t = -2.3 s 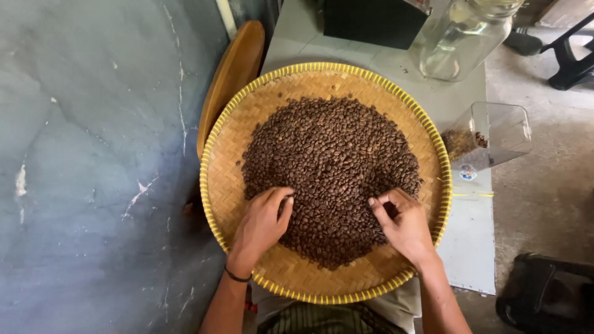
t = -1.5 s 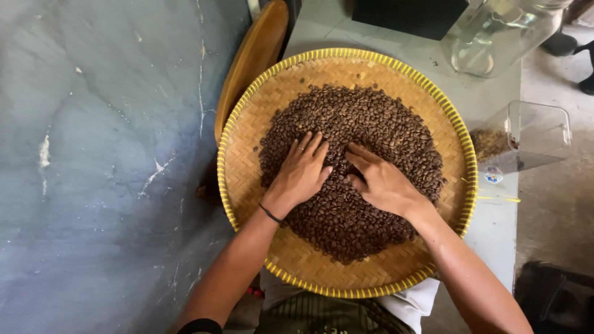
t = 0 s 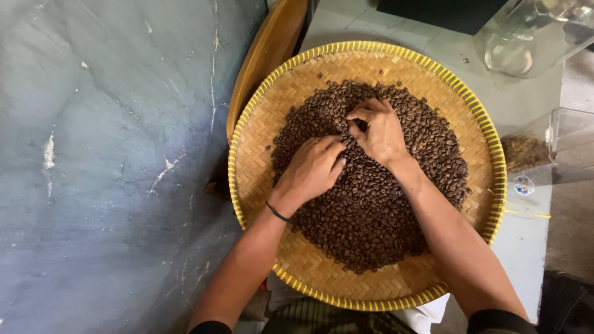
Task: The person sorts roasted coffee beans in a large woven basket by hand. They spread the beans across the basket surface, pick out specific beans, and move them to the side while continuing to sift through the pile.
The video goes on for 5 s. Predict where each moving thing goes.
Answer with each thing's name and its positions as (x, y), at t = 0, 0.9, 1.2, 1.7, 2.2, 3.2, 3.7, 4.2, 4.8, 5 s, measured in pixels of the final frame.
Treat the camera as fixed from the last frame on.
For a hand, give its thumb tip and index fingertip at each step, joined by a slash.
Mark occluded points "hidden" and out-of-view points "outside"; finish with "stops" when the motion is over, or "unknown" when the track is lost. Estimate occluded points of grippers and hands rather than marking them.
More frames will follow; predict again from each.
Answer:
small handful of light brown coffee beans: hidden hidden hidden hidden hidden (347, 137) (340, 134) (325, 128) stops
left hand: (344, 161)/(345, 149) (336, 121)/(336, 120) (336, 127)/(340, 121) (343, 131)/(344, 127) (343, 126)/(340, 124) (351, 107)/(370, 124) (348, 110)/(359, 122) (334, 102)/(333, 117) (336, 104)/(336, 118) (336, 104)/(337, 119)
right hand: (349, 124)/(349, 118) (371, 150)/(367, 147) (380, 143)/(381, 136) (384, 140)/(380, 136) (382, 138)/(381, 136) (376, 129)/(371, 129) (384, 123)/(372, 119) (373, 120)/(371, 109) (368, 121)/(369, 114) (371, 121)/(371, 115)

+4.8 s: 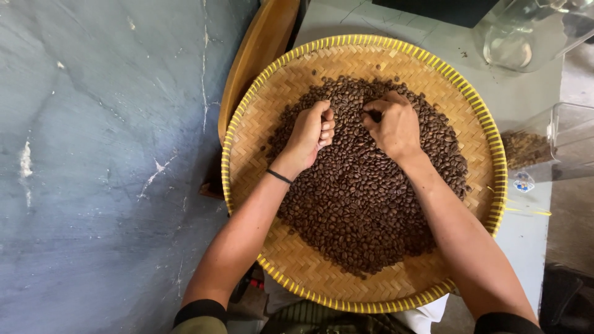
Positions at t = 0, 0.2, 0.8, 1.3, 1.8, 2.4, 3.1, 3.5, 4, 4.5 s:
pile of roasted coffee beans: (367, 173) (367, 173) (367, 173) (367, 173) (367, 173) (367, 173) (367, 173) (367, 173) (374, 177) (385, 171)
small handful of light brown coffee beans: (322, 128) (323, 127) (332, 132) (326, 125) (325, 125) (336, 129) (370, 138) (386, 145) (471, 155) (583, 132)
left hand: (330, 102)/(330, 117) (330, 102)/(332, 117) (335, 100)/(355, 112) (325, 98)/(344, 105) (322, 96)/(343, 104) (326, 96)/(354, 107) (361, 115)/(387, 91) (363, 123)/(370, 116) (403, 202)/(409, 176) (441, 202)/(442, 181)
right hand: (364, 119)/(364, 111) (367, 119)/(367, 113) (361, 118)/(357, 117) (369, 118)/(365, 111) (367, 115)/(368, 110) (375, 111)/(365, 105) (381, 114)/(358, 117) (367, 147)/(379, 162) (450, 161)/(444, 156) (577, 130)/(567, 123)

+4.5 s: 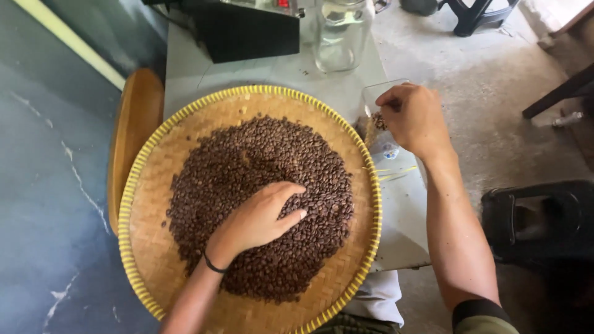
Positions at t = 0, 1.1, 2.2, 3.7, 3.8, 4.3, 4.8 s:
left hand: (302, 214)/(304, 193) (177, 209)/(189, 218) (172, 177)/(179, 175) (179, 184)/(185, 179) (178, 182)/(185, 177) (169, 181)/(175, 176) (168, 182)/(175, 179)
right hand: (386, 108)/(377, 105) (324, 160)/(307, 166) (307, 170)/(294, 169) (207, 183)/(199, 180) (202, 190)/(192, 185) (188, 208)/(164, 174) (214, 183)/(205, 172)

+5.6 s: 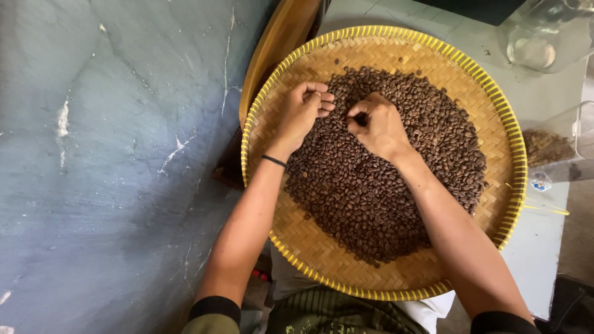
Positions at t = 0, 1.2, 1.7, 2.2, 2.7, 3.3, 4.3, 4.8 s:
small handful of light brown coffee beans: (316, 100) (322, 111) (318, 110) (326, 112) (320, 108) (319, 111) (332, 111) (324, 108)
left hand: (317, 94)/(326, 89) (325, 88)/(339, 91) (320, 80)/(331, 89) (326, 80)/(346, 93) (317, 83)/(333, 86) (319, 89)/(333, 88) (321, 80)/(347, 91) (326, 91)/(339, 86)
right hand: (350, 124)/(349, 115) (371, 97)/(362, 92) (358, 112)/(356, 105) (356, 102)/(356, 99) (360, 104)/(351, 100) (347, 114)/(344, 108) (348, 100)/(345, 100) (386, 91)/(375, 86)

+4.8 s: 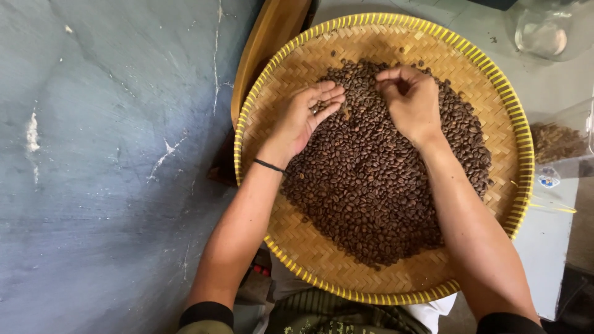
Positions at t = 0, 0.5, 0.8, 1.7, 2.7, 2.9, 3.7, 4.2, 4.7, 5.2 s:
small handful of light brown coffee beans: (320, 107) (318, 107) (319, 105) (324, 109) (353, 119) (364, 120) (391, 132) (387, 130) (383, 123) (398, 135)
left hand: (322, 89)/(336, 83) (324, 100)/(333, 83) (316, 85)/(334, 83) (318, 81)/(339, 86) (341, 90)/(372, 94) (349, 81)/(381, 98) (382, 90)/(413, 110) (381, 93)/(408, 103) (388, 101)/(409, 96) (401, 128)/(417, 101)
right hand: (386, 88)/(374, 83) (367, 110)/(364, 103) (364, 114)/(360, 108) (361, 109)/(361, 104) (394, 86)/(389, 74) (395, 100)/(383, 93) (408, 130)/(403, 123) (424, 117)/(428, 111) (431, 122)/(410, 113) (422, 120)/(394, 123)

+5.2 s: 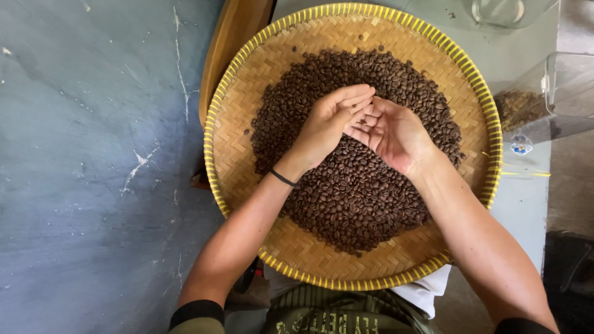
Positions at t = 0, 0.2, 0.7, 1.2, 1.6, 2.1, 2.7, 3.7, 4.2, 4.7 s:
small handful of light brown coffee beans: (358, 121) (361, 123) (362, 126) (404, 117) (390, 119) (397, 123) (396, 105) (583, 92) (556, 104) (556, 104)
left hand: (356, 112)/(369, 84) (355, 114)/(378, 85) (354, 118)/(378, 82) (343, 108)/(357, 97) (337, 112)/(349, 106) (344, 112)/(354, 100) (353, 110)/(361, 93) (377, 145)/(385, 130) (393, 186)/(411, 180) (468, 220)/(477, 181)
right hand: (381, 103)/(356, 109) (378, 102)/(359, 112) (377, 103)/(353, 109) (396, 90)/(381, 104) (364, 131)/(360, 122) (382, 104)/(370, 109) (413, 82)/(383, 79) (555, 81)/(542, 69) (586, 93)/(566, 85) (500, 111)/(491, 105)

